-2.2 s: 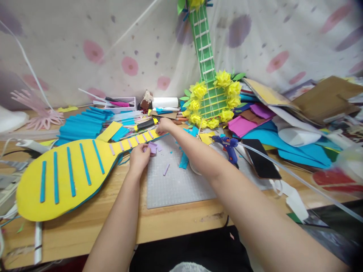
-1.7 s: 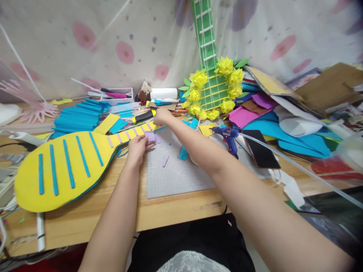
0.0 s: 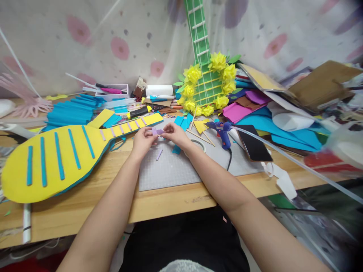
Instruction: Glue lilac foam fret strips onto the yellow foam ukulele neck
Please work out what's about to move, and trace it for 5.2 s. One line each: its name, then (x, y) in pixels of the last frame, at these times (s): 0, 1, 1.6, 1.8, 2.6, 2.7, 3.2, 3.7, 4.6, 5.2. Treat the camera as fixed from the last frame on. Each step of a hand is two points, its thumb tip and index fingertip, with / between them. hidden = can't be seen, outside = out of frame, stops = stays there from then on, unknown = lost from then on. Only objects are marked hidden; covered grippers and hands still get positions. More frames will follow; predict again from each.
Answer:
small lilac foam sheet: (158, 131) (166, 141) stops
white-handled scissors: (196, 145) (196, 145) (189, 149) (190, 149) (185, 138) (178, 139) (176, 146) (178, 146) (182, 146) (178, 147)
left hand: (159, 135)/(154, 129) (155, 131)/(153, 132) (156, 132)/(154, 131) (158, 133)/(155, 131) (160, 136)/(162, 134) (159, 134)/(162, 133) (160, 135)/(161, 135) (160, 134)/(161, 138) (164, 134)/(163, 137) (164, 136)/(162, 140)
right hand: (161, 135)/(165, 131) (168, 135)/(166, 131) (190, 145)/(193, 139) (188, 149)/(192, 141) (178, 138)/(183, 129) (172, 141)/(176, 132) (170, 148)/(175, 141) (169, 148)/(176, 142) (172, 147)/(178, 142) (169, 149)/(175, 143)

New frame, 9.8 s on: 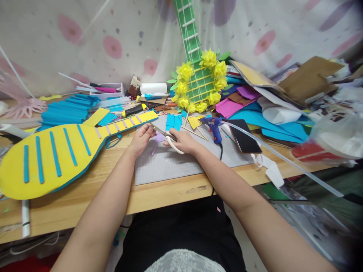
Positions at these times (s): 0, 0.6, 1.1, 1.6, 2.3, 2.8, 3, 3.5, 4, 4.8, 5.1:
white-handled scissors: (168, 137) (167, 137) (171, 136) (171, 135) (169, 137) (169, 137) (169, 137) (168, 137) (168, 136) (167, 136) (179, 131)
short wooden stick: (153, 129) (151, 129) (151, 128) (151, 129) (150, 128) (151, 129) (152, 128) (152, 129) (151, 130) (150, 130) (143, 126)
left hand: (154, 127)/(154, 130) (154, 127)/(153, 132) (154, 127)/(155, 129) (153, 125)/(153, 133) (153, 128)/(150, 130) (154, 128)/(153, 129) (154, 127)/(152, 129) (153, 126)/(152, 133) (151, 124)/(152, 135) (149, 122)/(151, 134) (143, 120)/(145, 126)
right hand: (163, 143)/(170, 139) (163, 142)/(170, 139) (165, 141)/(173, 139) (165, 142)/(171, 137) (163, 144)/(170, 139) (163, 144)/(170, 139) (162, 143)/(169, 140) (162, 144)/(169, 139) (163, 141)/(171, 139) (163, 139)/(170, 138) (178, 133)/(183, 131)

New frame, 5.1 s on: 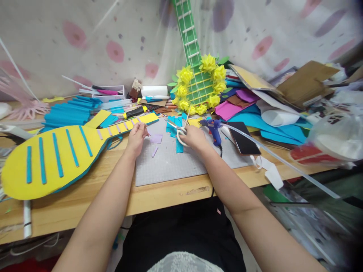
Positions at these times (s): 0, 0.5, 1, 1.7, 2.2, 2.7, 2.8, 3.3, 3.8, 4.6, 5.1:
white-handled scissors: (179, 132) (178, 137) stops
blue hot glue gun: (213, 128) (213, 128) (213, 128) (217, 124) (217, 112) (182, 120) (182, 123) (179, 129) stops
short wooden stick: (144, 128) (140, 128) (139, 127) (141, 129) (142, 126) (145, 131) (145, 130) (151, 134) stops
left hand: (144, 122)/(146, 128) (141, 124)/(143, 127) (139, 121)/(141, 128) (142, 126)/(141, 128) (146, 125)/(144, 121) (148, 132)/(146, 122) (150, 131)/(147, 122) (151, 129)/(152, 128) (153, 130)/(154, 129) stops
right hand: (179, 134)/(183, 133) (180, 134)/(184, 131) (208, 140)/(215, 143) (212, 125)/(212, 128) (209, 113)/(211, 119) (180, 120)/(180, 129) (180, 124)/(180, 133) (179, 130)/(179, 138) (175, 134)/(180, 141) stops

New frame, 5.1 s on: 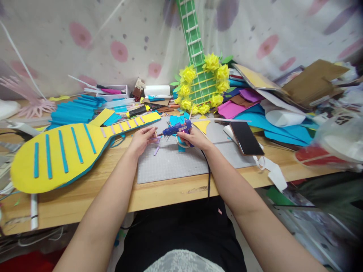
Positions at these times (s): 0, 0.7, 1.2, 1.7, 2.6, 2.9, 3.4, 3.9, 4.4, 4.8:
blue hot glue gun: (179, 129) (180, 128) (181, 127) (182, 125) (202, 115) (216, 119) (214, 126) stops
short wooden stick: (155, 134) (157, 134) (157, 133) (158, 132) (153, 132) (150, 130) (152, 130) (152, 128) (152, 128) (167, 122)
left hand: (157, 128)/(157, 129) (159, 130)/(159, 130) (160, 132)/(159, 132) (161, 133)/(160, 132) (154, 128)/(154, 128) (151, 125)/(151, 126) (155, 127)/(153, 128) (153, 124)/(155, 126) (152, 123)/(155, 125) (142, 123)/(139, 128)
right hand: (176, 133)/(183, 138) (177, 131)/(184, 137) (178, 130)/(185, 136) (179, 129)/(185, 135) (198, 118)/(198, 126) (211, 121)/(213, 124) (209, 139)/(220, 134) (157, 137)/(156, 122) (150, 135)/(150, 123) (164, 127)/(166, 118)

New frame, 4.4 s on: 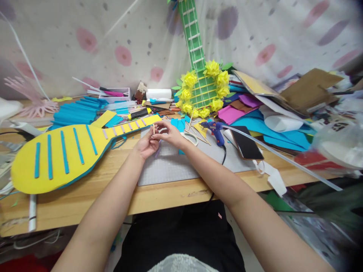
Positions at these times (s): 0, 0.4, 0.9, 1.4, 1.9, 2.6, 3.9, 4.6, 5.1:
small lilac foam sheet: (158, 141) (158, 141) (159, 140) (161, 134) (161, 134) (162, 135) (161, 133) (164, 137) (159, 132)
short wooden stick: (154, 130) (169, 124) (169, 131) (164, 136) (164, 136) (164, 137) (164, 135) (163, 138) hidden
left hand: (154, 125)/(157, 127) (143, 125)/(140, 130) (157, 137)/(156, 138) (157, 131)/(156, 131) (158, 131)/(157, 132) (158, 131)/(159, 132) (161, 136)/(154, 129) (164, 139)/(155, 127) (157, 133)/(147, 121)
right hand: (152, 137)/(152, 126) (166, 129)/(168, 121) (165, 136)/(168, 127) (161, 142)/(164, 134) (162, 143)/(166, 135) (163, 143)/(166, 135) (163, 142)/(165, 136) (162, 145)/(161, 136) (165, 134)/(167, 129)

